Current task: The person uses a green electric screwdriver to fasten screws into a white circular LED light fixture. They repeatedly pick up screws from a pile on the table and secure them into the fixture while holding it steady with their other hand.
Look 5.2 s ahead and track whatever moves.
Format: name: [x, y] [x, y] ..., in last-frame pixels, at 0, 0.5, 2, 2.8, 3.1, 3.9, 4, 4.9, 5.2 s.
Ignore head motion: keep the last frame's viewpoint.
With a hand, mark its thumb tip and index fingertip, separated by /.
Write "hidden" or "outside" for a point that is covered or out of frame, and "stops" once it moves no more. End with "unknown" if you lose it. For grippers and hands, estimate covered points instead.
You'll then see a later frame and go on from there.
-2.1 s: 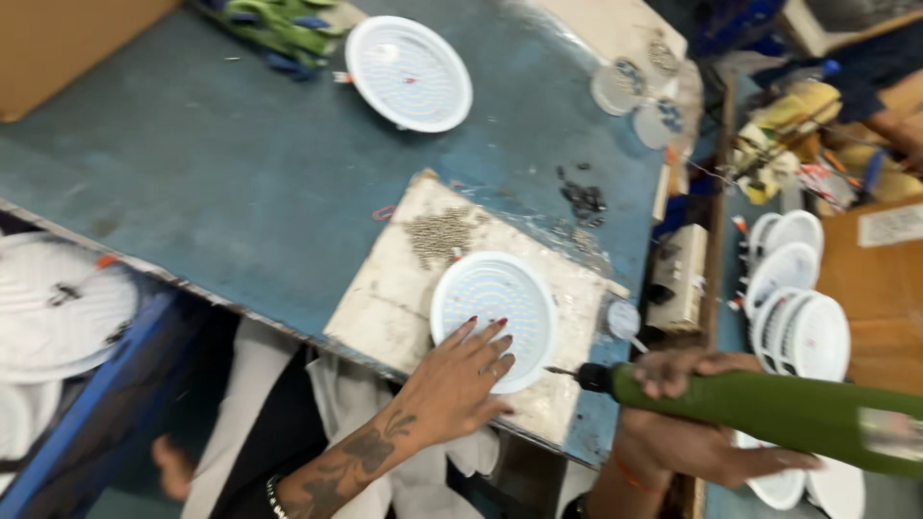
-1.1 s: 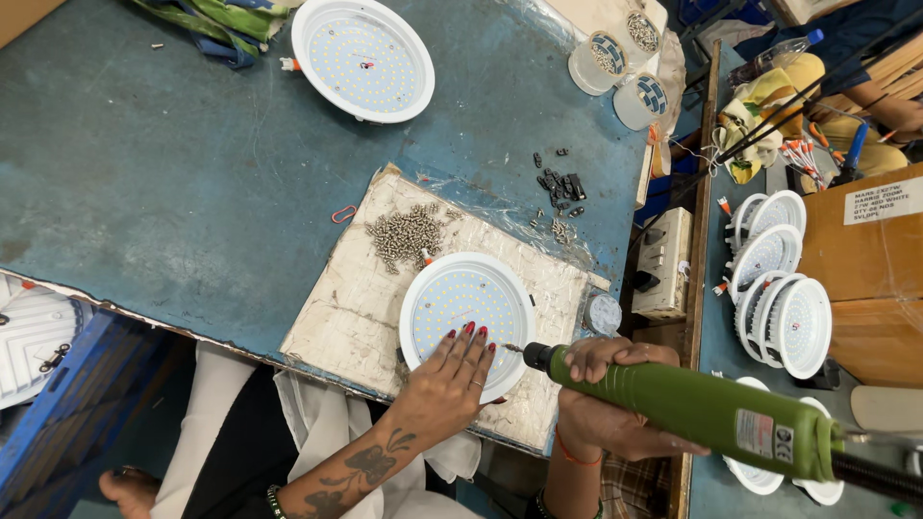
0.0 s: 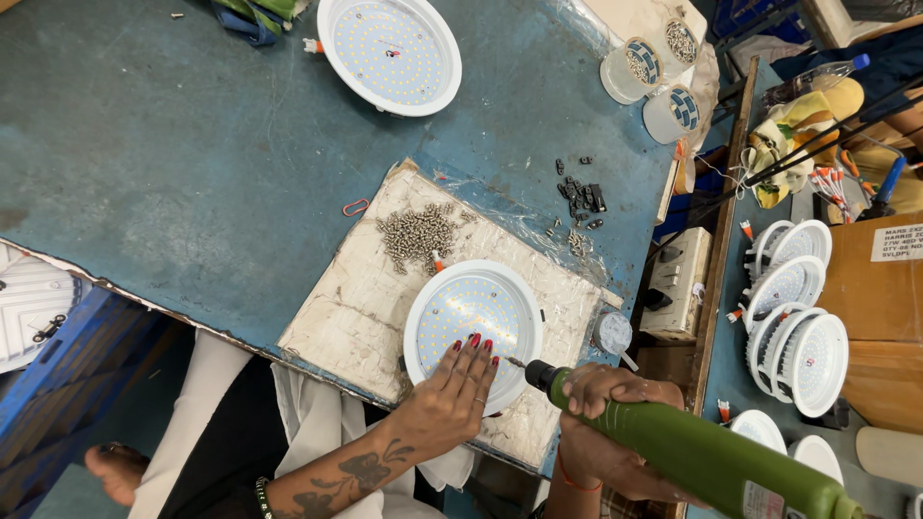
green electric screwdriver: [695, 450] [699, 433] [727, 438] [696, 428] [687, 430] [685, 423] [684, 422] [696, 405] [651, 430]
white round LED light fixture: [473, 337] [473, 337] [476, 357] [476, 341] [475, 336] [476, 338] [476, 338] [470, 339] [468, 339]
left hand: [473, 398]/[485, 358] [474, 400]/[485, 358] [373, 307]/[382, 280] [438, 299]/[441, 281] stops
right hand: [703, 507]/[621, 402] [714, 482]/[619, 387] [755, 504]/[656, 396] [709, 486]/[619, 387] [692, 481]/[618, 390] [671, 417]/[668, 399] [670, 416]/[663, 391] [713, 450]/[644, 377] [642, 449]/[608, 390]

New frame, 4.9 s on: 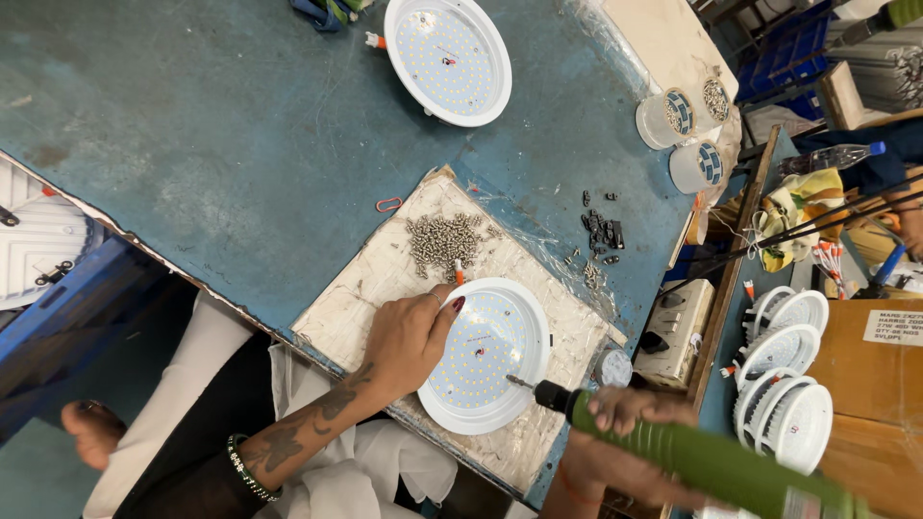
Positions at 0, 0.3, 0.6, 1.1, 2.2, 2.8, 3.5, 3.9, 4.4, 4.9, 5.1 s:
green electric screwdriver: [695, 457] [651, 476] [669, 377] [647, 479] [699, 413] [703, 437] [698, 516] [643, 502] [575, 515] [591, 471] [641, 402]
right hand: [706, 505]/[647, 421] [640, 495]/[612, 428] [706, 436]/[610, 368] [635, 512]/[602, 435] [731, 465]/[644, 394] [727, 497]/[640, 404] outside/[627, 463] outside/[578, 450] outside/[566, 483] [616, 497]/[566, 438] [673, 462]/[572, 393]

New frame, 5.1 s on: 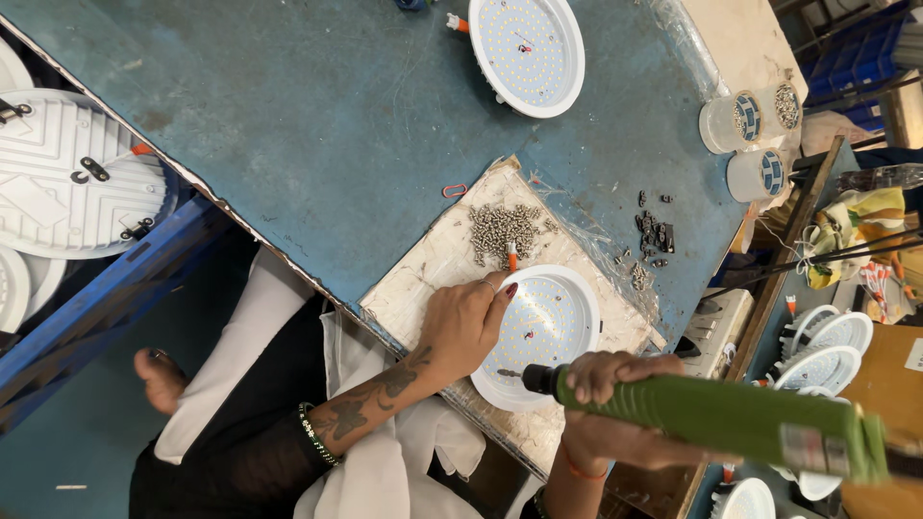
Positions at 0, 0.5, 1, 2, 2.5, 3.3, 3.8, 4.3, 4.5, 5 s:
green electric screwdriver: [695, 411] [632, 490] [747, 488] outside outside outside outside outside outside outside
left hand: [505, 290]/[508, 280] [504, 291]/[506, 277] [506, 298]/[502, 281] [508, 345]/[500, 296] [515, 352]/[487, 296] [515, 349]/[487, 294] [514, 348]/[486, 296] [510, 348]/[484, 294] [512, 347]/[484, 298] [511, 342]/[482, 287]
right hand: [723, 472]/[625, 394] [646, 515]/[631, 456] outside/[694, 447] [532, 382]/[562, 354] [543, 375]/[573, 348] [531, 378]/[591, 343] [606, 400]/[643, 382] outside outside outside/[668, 506]

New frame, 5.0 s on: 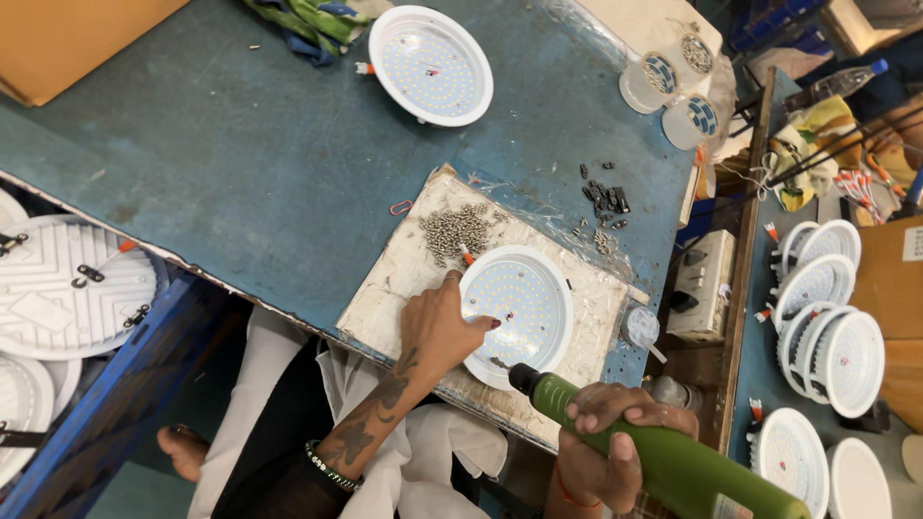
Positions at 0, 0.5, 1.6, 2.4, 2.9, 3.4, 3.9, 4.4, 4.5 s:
green electric screwdriver: [663, 454] [635, 461] [563, 443] [609, 405] [608, 394] [669, 377] [778, 430] [747, 438] [747, 439]
left hand: [492, 322]/[455, 282] [487, 320]/[455, 283] [488, 319]/[455, 285] [486, 318]/[454, 286] [484, 319]/[452, 285] [488, 320]/[452, 282] [493, 320]/[455, 286] [455, 291]/[448, 279] [446, 290]/[439, 283]
right hand: [627, 434]/[643, 416] [611, 448]/[629, 429] [570, 454]/[573, 456] [604, 405]/[628, 380] [588, 403]/[609, 367] [628, 383]/[631, 352] [749, 428]/[743, 406] [714, 428]/[718, 414] [708, 428]/[712, 415]

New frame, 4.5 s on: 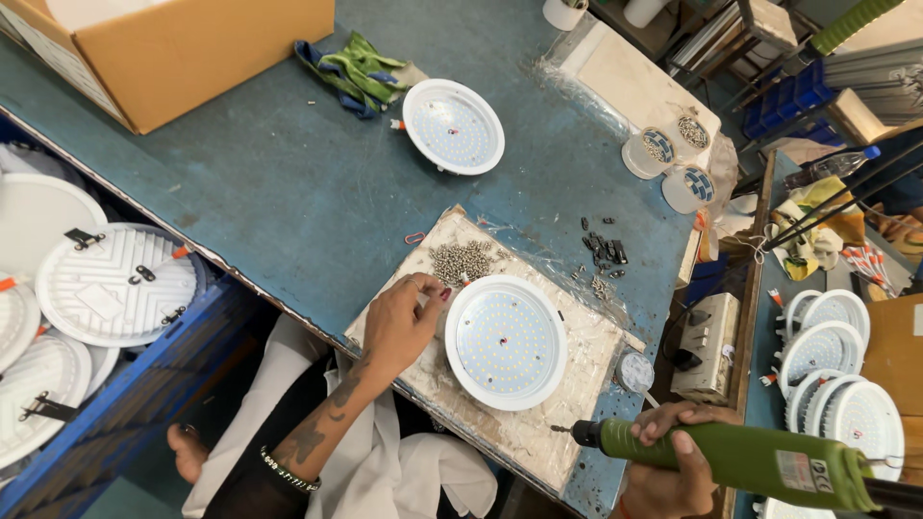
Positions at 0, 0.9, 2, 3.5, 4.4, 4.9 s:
green electric screwdriver: [728, 457] [703, 436] [713, 431] [838, 369] stops
white round LED light fixture: [505, 342] [385, 202] [485, 337] [511, 345] [509, 341] [516, 343]
left hand: [446, 299]/[440, 294] [396, 235]/[415, 223] [461, 309]/[444, 285] [495, 387]/[543, 348] [497, 378]/[542, 339] [444, 273]/[454, 259]
right hand: [681, 434]/[689, 425] [668, 415]/[681, 412] [673, 407]/[679, 398] [592, 359]/[615, 339] [558, 355]/[575, 339] [734, 412]/[717, 384]

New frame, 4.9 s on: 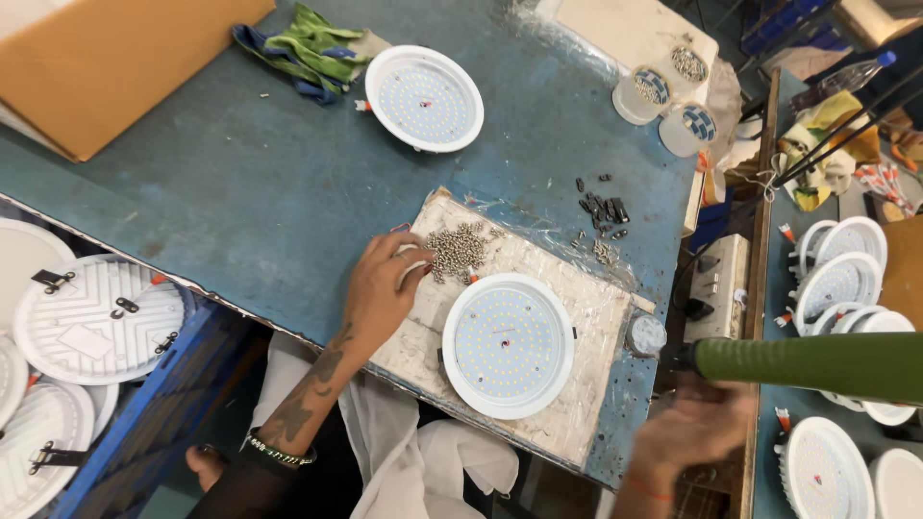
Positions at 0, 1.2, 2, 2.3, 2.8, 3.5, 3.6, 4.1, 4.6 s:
green electric screwdriver: [815, 363] [809, 402] [791, 436] [793, 439] [791, 433] [731, 405] [730, 406] [705, 390] [703, 393]
small silver screw: hidden hidden [548, 394] [548, 397] [552, 389] [543, 361] [544, 361] [537, 352] [533, 349]
left hand: [424, 270]/[433, 254] [511, 364]/[508, 345] [528, 389]/[528, 376] [531, 392]/[531, 379] [544, 393]/[555, 366] [521, 410]/[529, 353] [521, 411]/[528, 352] [510, 390]/[527, 349] [510, 392]/[524, 349]
right hand: [743, 392]/[724, 361] [908, 483]/[751, 392] outside/[734, 414] outside/[732, 417] outside/[732, 409] [755, 469]/[673, 370] [749, 468]/[674, 367] [721, 441]/[652, 350] [728, 444]/[643, 354]

